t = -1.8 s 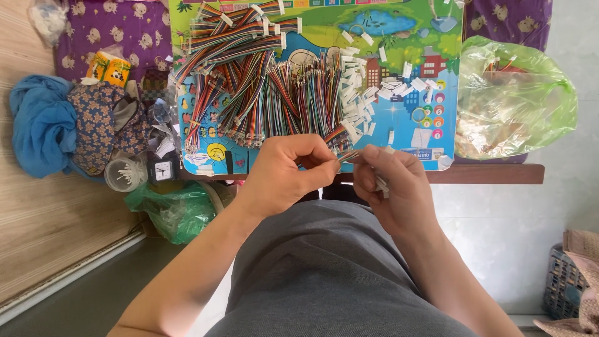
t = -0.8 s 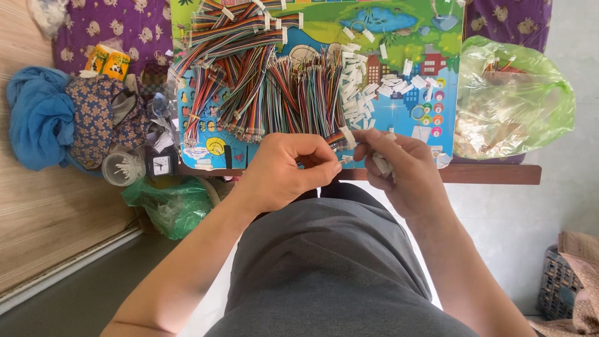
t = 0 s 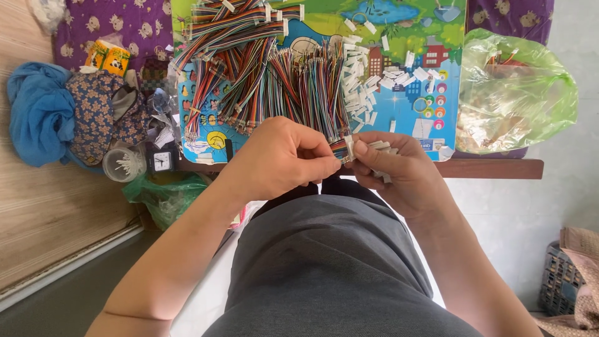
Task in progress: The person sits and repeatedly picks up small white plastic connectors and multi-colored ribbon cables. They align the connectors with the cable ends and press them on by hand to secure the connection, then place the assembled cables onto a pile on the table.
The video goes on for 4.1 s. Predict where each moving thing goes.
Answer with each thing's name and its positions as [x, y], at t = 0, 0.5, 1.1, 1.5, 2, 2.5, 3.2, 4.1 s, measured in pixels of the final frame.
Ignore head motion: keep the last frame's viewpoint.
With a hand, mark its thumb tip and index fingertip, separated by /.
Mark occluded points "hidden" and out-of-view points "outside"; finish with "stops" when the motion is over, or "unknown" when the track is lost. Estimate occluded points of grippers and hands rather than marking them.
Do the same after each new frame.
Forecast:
multi-colored ribbon cable with white connector: [336, 150] [326, 168] [322, 184] [316, 185] [308, 181] [302, 170] [312, 176] [406, 174]
handful of white plastic connectors: [382, 153] [381, 157] [381, 161] [379, 161] [375, 161] [374, 159] [374, 166] [403, 165]
left hand: [331, 167]/[329, 175] [330, 171]/[329, 179] [329, 173]/[328, 183] [326, 170]/[324, 180] [322, 173]/[322, 181] [317, 168]/[316, 179] [319, 175]/[317, 187] [349, 164]/[345, 177]
right hand: [358, 148]/[347, 146] [356, 154]/[348, 147] [354, 160]/[347, 152] [351, 158]/[345, 152] [346, 159]/[342, 152] [346, 155]/[338, 152] [349, 162]/[344, 157] [373, 157]/[368, 153]

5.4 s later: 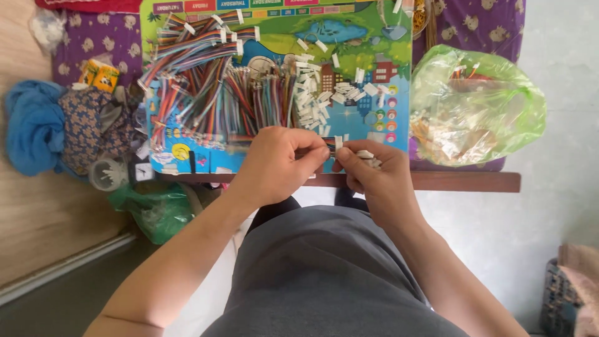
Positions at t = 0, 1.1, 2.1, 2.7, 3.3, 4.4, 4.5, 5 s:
multi-colored ribbon cable with white connector: [304, 146] [152, 63] stops
multi-colored ribbon cable: hidden [261, 113] [249, 99] [258, 100] [256, 161] [270, 161] [267, 163] [250, 160]
handful of white plastic connectors: [369, 159] hidden hidden hidden [310, 147] [322, 166] [317, 164] [330, 154]
left hand: [323, 154]/[325, 166] [168, 75]/[159, 52] [264, 133]/[269, 131] [244, 40]/[262, 44] [294, 148]/[300, 146] [286, 169]/[289, 171] [287, 172]/[290, 175] [281, 169]/[288, 170]
right hand: [341, 150]/[337, 149] [269, 158]/[278, 168] [262, 155]/[259, 158] [280, 163]/[277, 170] [282, 107]/[275, 136] [298, 143]/[293, 132] [286, 148]/[279, 132] [290, 157]/[289, 149]

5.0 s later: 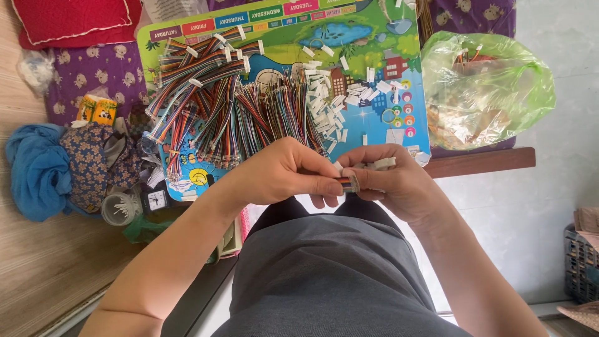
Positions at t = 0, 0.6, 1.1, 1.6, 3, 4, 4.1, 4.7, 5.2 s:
multi-colored ribbon cable: [304, 187] [285, 190] [285, 188] [280, 186] [280, 191] [282, 191] [283, 190] [296, 182] [298, 193]
small white plastic connector: [341, 169] [348, 173] [348, 175] [348, 173] [345, 182] [335, 184] [332, 186] [342, 168] [344, 176]
handful of white plastic connectors: [381, 167] [390, 171] [392, 169] [390, 169] [388, 179] [373, 184] [371, 185] [386, 172] [386, 177]
left hand: [342, 193]/[347, 192] [335, 189]/[337, 190] [330, 186]/[335, 186] [329, 186]/[333, 187] [327, 190]/[330, 196] [324, 190]/[330, 195] [321, 190]/[326, 198] [325, 155]/[327, 173] [330, 166]/[331, 175]
right hand: [341, 176]/[335, 168] [356, 179]/[346, 168] [355, 180]/[347, 168] [354, 179]/[349, 167] [349, 188]/[346, 176] [335, 188]/[335, 179] [332, 189]/[333, 180] [344, 173]/[343, 162] [345, 181]/[339, 171]

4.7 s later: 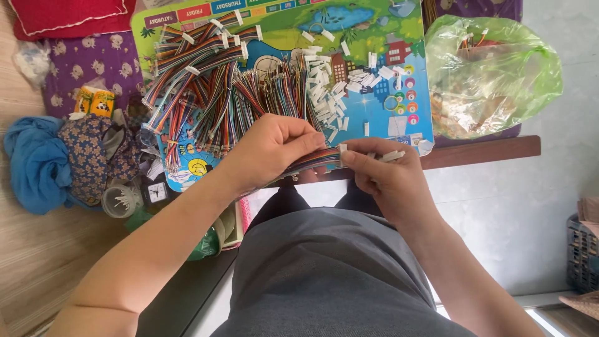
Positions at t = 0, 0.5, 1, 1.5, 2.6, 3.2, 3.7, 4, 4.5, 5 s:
multi-colored ribbon cable: [295, 168] [298, 180] [303, 173] [302, 164] [267, 157] [264, 167] [255, 174] [247, 175] [166, 106] [177, 115]
small white plastic connector: [343, 154] [345, 162] [343, 161] [345, 157] [339, 156] [331, 156] [315, 163] [306, 162] [192, 72] [201, 83]
handful of white plastic connectors: [387, 157] [387, 162] [374, 164] [378, 161] [368, 164] [358, 166] [342, 171] [334, 172] hidden hidden
left hand: [324, 140]/[327, 158] [330, 151]/[330, 161] [331, 161]/[329, 175] [335, 160]/[333, 178] [328, 153]/[312, 161] [319, 164]/[307, 172] [306, 169]/[294, 179] [301, 168]/[288, 177] [194, 83]/[188, 83] [281, 151]/[291, 163]
right hand: [345, 159]/[343, 148] [345, 167]/[339, 157] [339, 164]/[338, 159] [344, 160]/[344, 154] [339, 159]/[336, 154] [332, 157]/[328, 151] [317, 165]/[313, 160] [309, 165]/[305, 160] [297, 163]/[304, 165] [300, 165]/[303, 176]

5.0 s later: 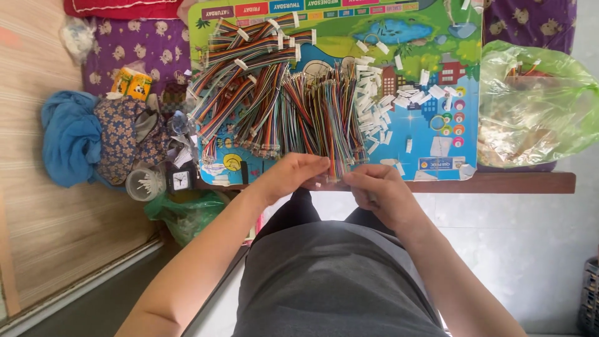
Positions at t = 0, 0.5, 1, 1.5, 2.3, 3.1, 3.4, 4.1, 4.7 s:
multi-colored ribbon cable: [332, 134] [348, 128] [364, 207] [360, 224] [337, 213] [328, 200] [326, 199] [324, 195] [324, 189]
handful of white plastic connectors: hidden hidden [436, 199] [425, 204] [410, 211] [423, 203] [423, 203] [420, 196] [420, 193]
left hand: [332, 160]/[337, 172] [369, 151]/[372, 154] [401, 190]/[404, 188] [405, 204]/[408, 199] [388, 212]/[388, 212] [382, 206]/[379, 209] [380, 205]/[378, 207] [375, 202]/[376, 202] [375, 198]/[375, 200]
right hand: [347, 176]/[348, 187] [360, 190]/[357, 194] [425, 155]/[416, 205] [393, 173]/[385, 179] [385, 203]/[382, 191] [395, 200]/[390, 187] [393, 203]/[388, 187] [392, 195]/[385, 182] [393, 193]/[387, 181]

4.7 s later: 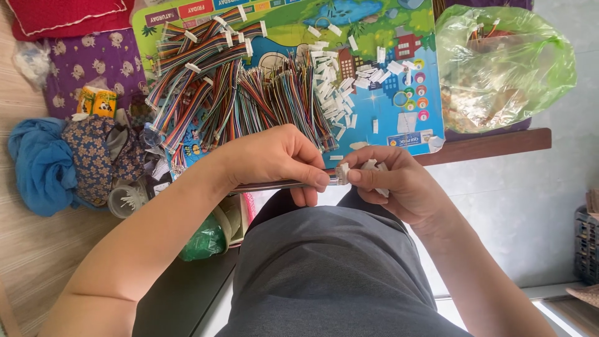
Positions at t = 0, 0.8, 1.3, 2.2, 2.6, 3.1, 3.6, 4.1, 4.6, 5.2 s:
multi-colored ribbon cable: [279, 184] [281, 185] [290, 182] [290, 182] [288, 187] [283, 183] [266, 167] [193, 107] [188, 104] [188, 104]
small white plastic connector: [343, 173] [341, 173] [340, 174] [336, 174] [334, 178] [334, 173] [331, 170] [217, 76] [210, 73] [210, 73]
multi-colored ribbon cable: hidden hidden hidden hidden hidden hidden hidden [299, 115] [288, 116] [286, 130]
handful of white plastic connectors: [375, 174] [375, 170] [370, 171] [365, 173] [362, 176] [364, 174] [361, 177] hidden hidden hidden
left hand: [326, 186]/[330, 188] [326, 184]/[333, 184] [327, 182]/[328, 189] [321, 176]/[324, 190] [323, 178]/[322, 196] [328, 173]/[322, 190] [322, 171]/[320, 171] [222, 89]/[215, 88] [305, 177]/[295, 175] [294, 120]/[308, 127]
right hand: [350, 178]/[343, 166] [343, 179]/[341, 167] [338, 179]/[338, 171] [335, 179]/[335, 172] [330, 181]/[332, 173] [331, 174]/[333, 167] [334, 174]/[331, 169] [317, 152]/[319, 164] [296, 159]/[298, 180] [309, 187]/[307, 199]

